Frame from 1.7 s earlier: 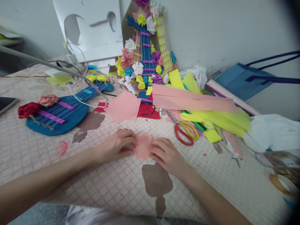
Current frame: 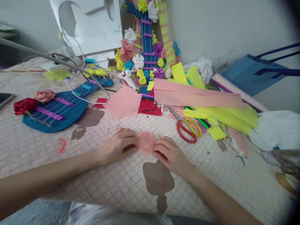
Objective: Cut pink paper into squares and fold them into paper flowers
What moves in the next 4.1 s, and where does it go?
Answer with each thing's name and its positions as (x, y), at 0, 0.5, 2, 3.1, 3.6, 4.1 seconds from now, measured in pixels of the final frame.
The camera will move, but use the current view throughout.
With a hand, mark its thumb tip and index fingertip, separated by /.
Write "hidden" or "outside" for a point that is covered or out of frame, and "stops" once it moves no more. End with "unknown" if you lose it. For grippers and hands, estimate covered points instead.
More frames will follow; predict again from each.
left hand: (136, 147)/(137, 149) (136, 147)/(137, 149) (136, 153)/(135, 149) (136, 144)/(135, 146) stops

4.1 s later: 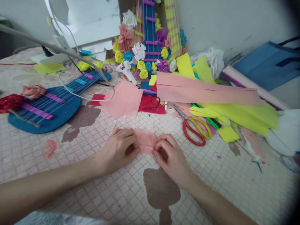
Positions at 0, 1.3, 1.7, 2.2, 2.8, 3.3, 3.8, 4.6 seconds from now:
small folded pink paper: (146, 142) (146, 142) (148, 141) (146, 142) (146, 143) (147, 143) (146, 137) (143, 127)
left hand: (136, 147)/(134, 150) (135, 147)/(140, 149) (140, 149)/(138, 147) (132, 146)/(137, 145) (128, 125)/(134, 120) (134, 139)/(136, 136) (139, 133)/(137, 133) (143, 143)/(139, 136)
right hand: (159, 152)/(157, 153) (159, 152)/(154, 152) (155, 152)/(154, 151) (162, 152)/(156, 152) (162, 135)/(160, 132) (162, 144)/(162, 144) (164, 135)/(163, 133) (151, 143)/(148, 143)

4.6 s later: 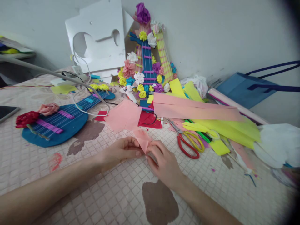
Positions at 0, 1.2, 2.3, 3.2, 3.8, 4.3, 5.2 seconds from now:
small folded pink paper: (143, 140) (149, 143) (148, 150) stops
left hand: (143, 154)/(139, 148) (140, 142)/(139, 144) (138, 151)/(140, 155) (138, 152)/(140, 154) (138, 152)/(138, 154) stops
right hand: (149, 156)/(147, 155) (159, 153)/(158, 147) (159, 157)/(155, 157) (157, 160)/(153, 161) (159, 158)/(157, 160) (158, 157)/(157, 160) (158, 155)/(157, 158)

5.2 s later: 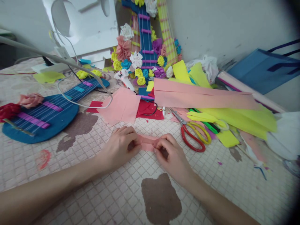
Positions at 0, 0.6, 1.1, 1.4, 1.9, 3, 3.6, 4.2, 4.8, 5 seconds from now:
left hand: (137, 144)/(136, 147) (136, 144)/(135, 147) (134, 143)/(139, 135) (136, 143)/(142, 143) (136, 143)/(143, 143) (140, 144)/(141, 144) (139, 142)/(141, 143) (139, 141)/(141, 142) (137, 135)/(137, 138) (137, 134)/(137, 137)
right hand: (159, 150)/(158, 153) (159, 149)/(158, 152) (160, 148)/(158, 137) (157, 151)/(152, 147) (157, 151)/(151, 152) (155, 155)/(145, 148) (159, 153)/(152, 150) (158, 146)/(155, 147) (158, 138)/(159, 142) (157, 137)/(160, 141)

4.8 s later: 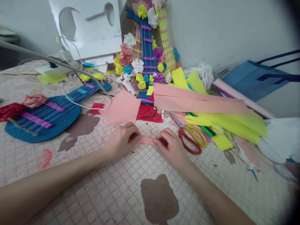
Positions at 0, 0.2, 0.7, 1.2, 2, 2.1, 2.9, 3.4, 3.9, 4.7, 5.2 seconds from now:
small folded pink paper: (148, 141) (147, 141) (146, 141) (144, 144) (148, 143) (149, 141) (147, 148) (147, 139) (148, 139) (148, 145) (148, 145)
left hand: (137, 136)/(137, 139) (137, 136)/(137, 139) (137, 136)/(138, 138) (146, 146)/(146, 137) (144, 142)/(141, 146) (143, 141)/(140, 145) (143, 147)/(142, 149) (141, 138)/(139, 139) (142, 137)/(142, 145) (146, 145)/(146, 149) (144, 144)/(145, 148)
right hand: (157, 140)/(158, 144) (157, 139)/(159, 143) (157, 139)/(157, 141) (154, 143)/(156, 147) (155, 142)/(150, 143) (160, 138)/(155, 138) (150, 148)/(152, 152) (156, 141)/(159, 145) (157, 140)/(159, 145) (149, 149)/(153, 151) (154, 147)/(151, 147)

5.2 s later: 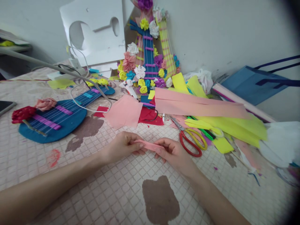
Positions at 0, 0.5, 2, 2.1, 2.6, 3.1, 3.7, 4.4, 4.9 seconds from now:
small folded pink paper: (150, 146) (148, 147) (148, 148) (148, 147) (149, 146) (149, 145) (151, 149) (152, 147) (173, 130)
left hand: (146, 145)/(146, 149) (145, 143)/(142, 144) (146, 145)/(146, 149) (146, 144)/(147, 148) (145, 147)/(150, 146) (143, 148)/(145, 147) (148, 149)/(147, 152) (147, 145)/(145, 148) (170, 129)/(163, 132)
right hand: (155, 148)/(152, 149) (154, 146)/(153, 151) (153, 148)/(150, 151) (154, 147)/(150, 150) (155, 146)/(152, 148) (157, 146)/(154, 149) (149, 151)/(148, 153) (159, 145)/(161, 150) (188, 140)/(193, 134)

